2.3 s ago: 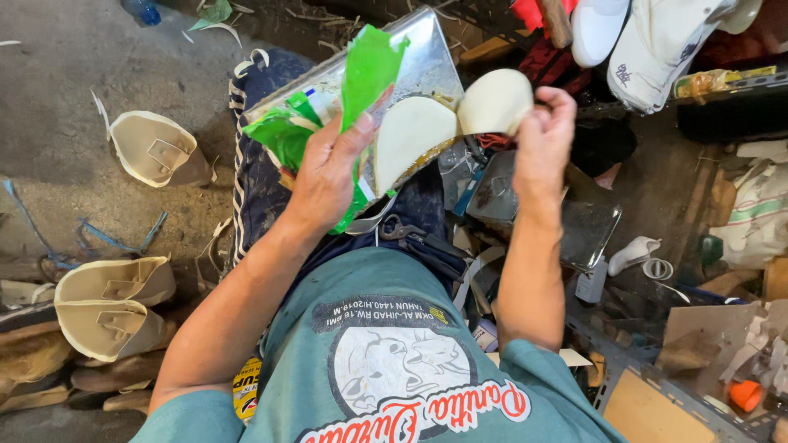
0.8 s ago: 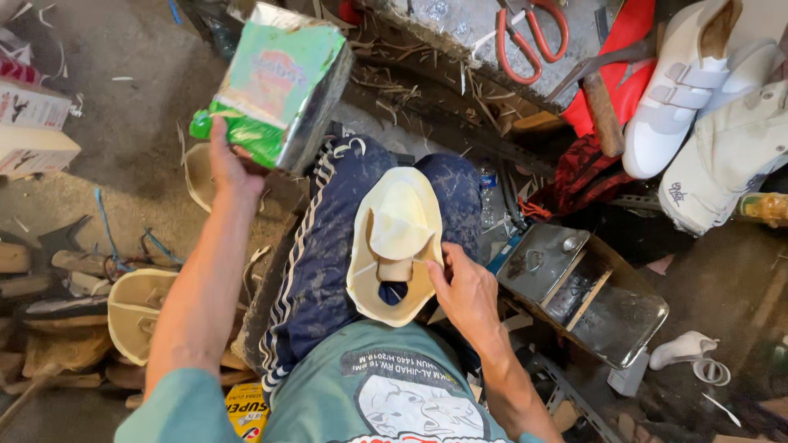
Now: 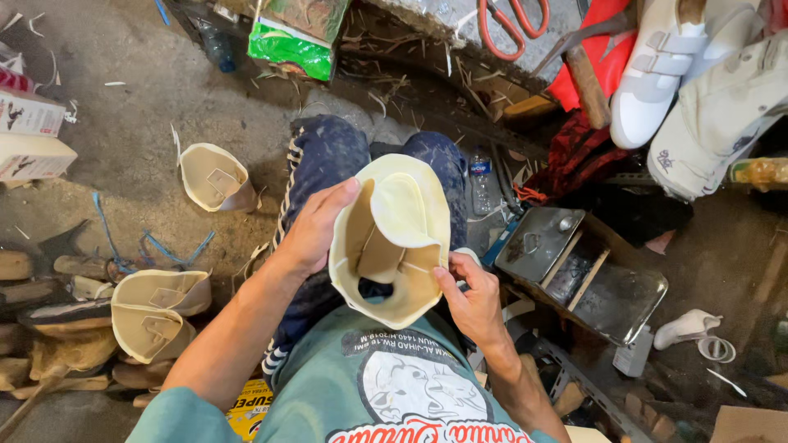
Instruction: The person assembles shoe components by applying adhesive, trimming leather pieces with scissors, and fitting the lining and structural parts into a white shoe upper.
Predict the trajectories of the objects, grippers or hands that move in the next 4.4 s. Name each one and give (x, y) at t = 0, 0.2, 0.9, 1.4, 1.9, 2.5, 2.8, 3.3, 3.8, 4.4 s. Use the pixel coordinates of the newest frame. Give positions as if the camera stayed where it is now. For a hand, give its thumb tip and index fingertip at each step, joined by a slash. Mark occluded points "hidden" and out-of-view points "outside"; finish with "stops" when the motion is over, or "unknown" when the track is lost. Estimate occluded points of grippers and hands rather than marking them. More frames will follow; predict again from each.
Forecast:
cream half-round stiffener piece: (465, 258) (473, 278) (473, 278) (559, 242) (447, 193) (442, 198) (446, 190) (449, 185) (472, 184) (467, 181)
white shoe upper with straps: (390, 239) (399, 248) (383, 235) (433, 242) (433, 240) (431, 239) (430, 239) (431, 234) (438, 236) (440, 230)
left hand: (365, 196)/(381, 194) (375, 207)/(382, 223) (368, 239)/(368, 231) (412, 237)/(416, 227) (430, 233)/(428, 226) (419, 243)/(422, 228) (421, 218)/(413, 226) (419, 213)/(413, 228) (430, 207)/(427, 225) (425, 206)/(431, 216)
right hand: (440, 277)/(440, 269) (438, 291)/(477, 244) (478, 264)/(479, 244) (573, 261)/(583, 256) (468, 219)/(469, 213) (467, 223)/(468, 215) (466, 219)/(467, 213) (480, 227)/(500, 188) (435, 234)/(428, 222) (444, 249)/(452, 221)

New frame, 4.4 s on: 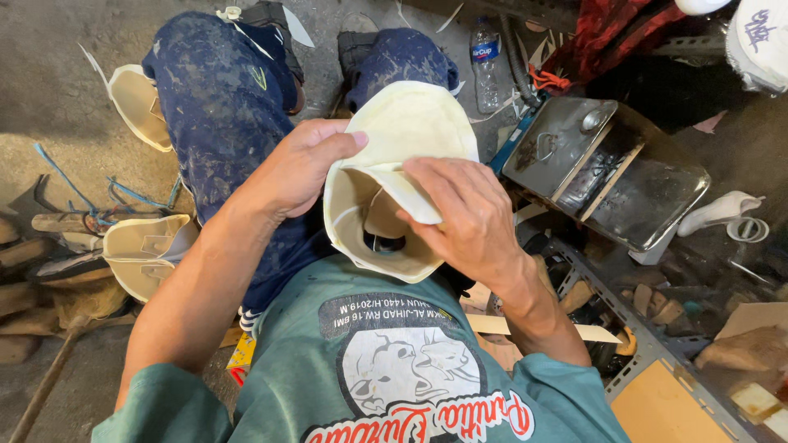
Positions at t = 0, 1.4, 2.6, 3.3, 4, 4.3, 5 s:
white shoe upper with straps: (394, 185) (390, 165) (361, 260) (364, 235) (290, 154) (157, 150) (156, 178)
left hand: (375, 148)/(383, 161) (342, 114)/(365, 109) (316, 214)/(323, 246) (261, 232)/(289, 228) (255, 176)/(257, 118) (149, 207)/(114, 129) (178, 253)/(138, 207)
right hand: (396, 216)/(405, 175) (409, 138)/(429, 101) (407, 232)/(406, 219) (503, 200)/(425, 150) (414, 249)/(430, 125) unknown

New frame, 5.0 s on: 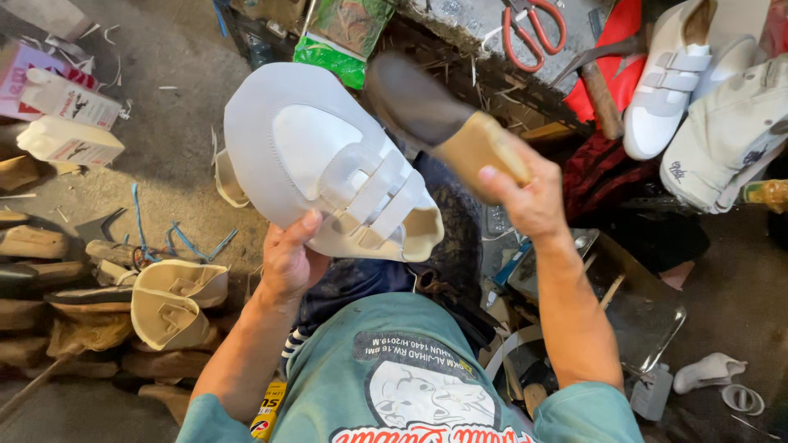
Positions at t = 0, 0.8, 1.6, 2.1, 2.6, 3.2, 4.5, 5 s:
white shoe upper with straps: (330, 166) (457, 166) (415, 170) (399, 169) (402, 168) (396, 167) (398, 172) (405, 169)
shoe last with tan insole: (446, 126) (534, 201) (487, 184) (468, 189) (469, 184) (462, 180) (458, 204) (451, 195)
left hand: (315, 221)/(310, 182) (387, 172)/(394, 155) (344, 171)/(340, 173) (327, 171)/(326, 171) (328, 166)/(327, 171) (331, 161)/(331, 169) (314, 163)/(308, 169) (318, 162)/(310, 170)
right hand: (485, 176)/(495, 137) (503, 229)/(530, 219) (461, 196)/(475, 172) (457, 208)/(465, 170) (463, 199)/(464, 168) (460, 201)/(462, 167) (478, 214)/(500, 167) (473, 205)/(483, 171)

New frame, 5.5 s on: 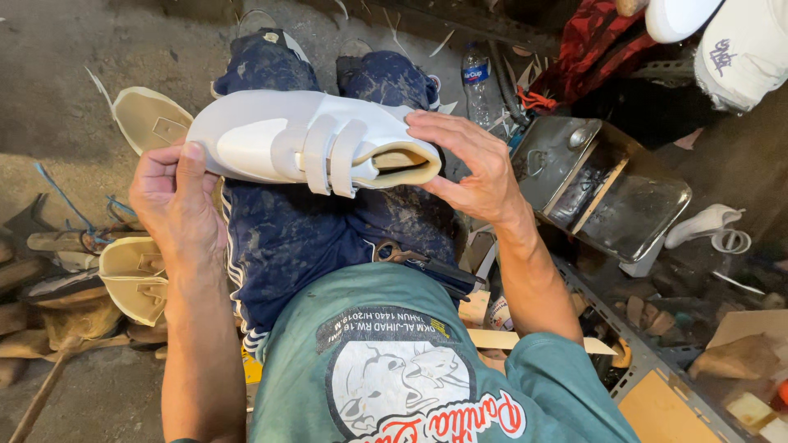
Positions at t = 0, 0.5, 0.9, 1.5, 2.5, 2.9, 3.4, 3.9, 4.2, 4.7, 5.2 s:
white shoe upper with straps: (314, 140) (328, 154) (305, 145) (300, 136) (308, 137) (307, 137) (308, 138) (303, 138) stops
left hand: (192, 153)/(190, 160) (8, 149)/(23, 85) (199, 156)/(201, 160) (195, 151)/(196, 154) (188, 155)/(187, 159) (190, 152)/(187, 160) (195, 156)/(193, 159) (203, 146)/(200, 152) (204, 140)/(203, 148) (204, 139)/(206, 150) (193, 139)/(200, 142)
right hand: (412, 176)/(413, 138) (550, 182)/(607, 108) (413, 175)/(418, 140) (409, 169)/(406, 134) (409, 189)/(417, 135) (408, 187)/(409, 145) (424, 174)/(427, 126) (405, 176)/(411, 140) (410, 173)/(417, 137) (411, 172)/(420, 135) (416, 170)/(419, 135)

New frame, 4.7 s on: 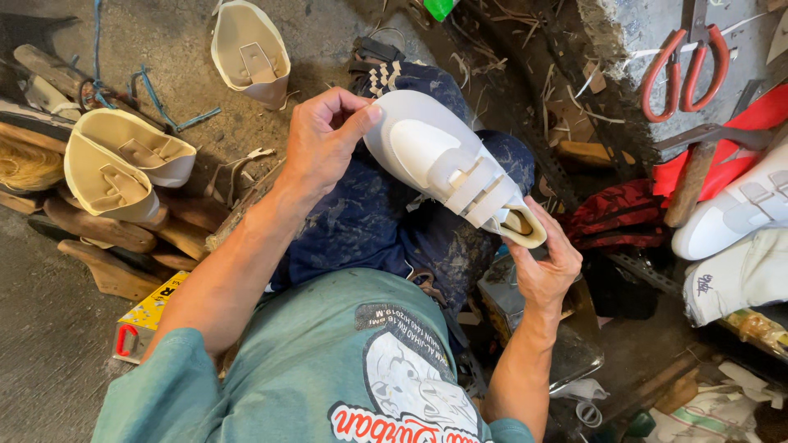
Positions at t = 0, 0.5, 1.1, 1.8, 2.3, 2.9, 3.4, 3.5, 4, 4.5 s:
shoe last with tan insole: (517, 223) (516, 223) (516, 224) (518, 223) (520, 221) (502, 221) (494, 225) (493, 225) (497, 222) hidden
left hand: (380, 113)/(370, 120) (379, 109)/(376, 113) (380, 111)/(375, 115) (382, 120)/(374, 115) (375, 115)/(369, 118) (361, 112)/(353, 115) (352, 115)/(344, 119) (350, 115)/(344, 117) (355, 113)/(348, 117) (358, 112)/(354, 114)
right hand: (504, 237)/(529, 216) (506, 237)/(528, 215) (505, 240)/(533, 215) (501, 234)/(526, 213) (503, 233)/(531, 210) (517, 245)/(559, 209) (522, 249)/(545, 228) (522, 251)/(545, 228) (535, 247)/(541, 228) (525, 243)/(538, 226)

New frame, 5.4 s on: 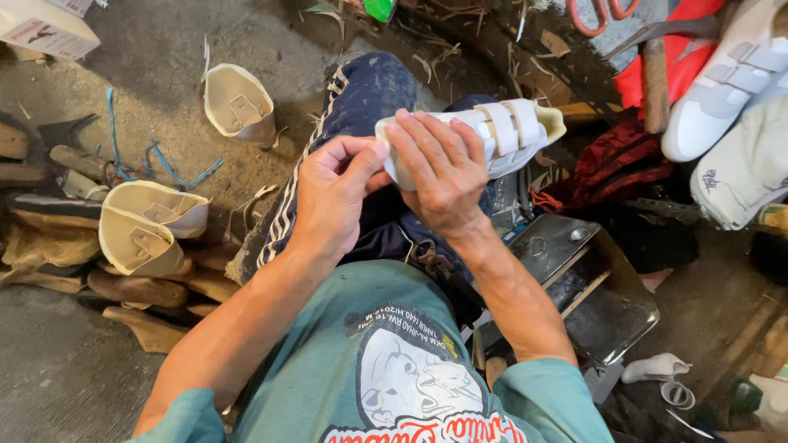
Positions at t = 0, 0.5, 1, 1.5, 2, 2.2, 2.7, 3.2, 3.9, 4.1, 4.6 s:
white shoe upper with straps: (478, 140) (508, 195) (502, 222) (370, 95) (330, 54) (368, 81) (411, 137) (417, 177) (428, 165) (436, 149) (416, 122)
shoe last with tan insole: hidden (493, 214) (498, 223) (332, 126) (323, 98) (364, 112) (427, 171) hidden hidden hidden hidden
metal lasting pincers: (443, 268) (443, 268) (443, 268) (443, 268) (501, 266) (490, 267) (513, 262) (504, 313) (515, 299) (509, 270) (477, 225)
left hand: (388, 152)/(386, 156) (504, 225)/(523, 141) (502, 245)/(534, 194) (227, 76)/(255, 10) (309, 87)/(313, 18) (374, 106)/(374, 51) (440, 194)/(461, 144) (426, 241)/(480, 218) (437, 234)/(488, 198) (452, 212)/(489, 174) (437, 177)/(467, 126)
right hand: (402, 160)/(392, 132) (502, 190)/(514, 147) (491, 230)/(500, 182) (469, 249)/(479, 250) (524, 275)/(480, 258) (500, 264)/(473, 247) (500, 297)/(468, 277) (505, 354)/(480, 325) (521, 328)/(523, 368) (507, 305)/(499, 324) (469, 269)/(451, 279)

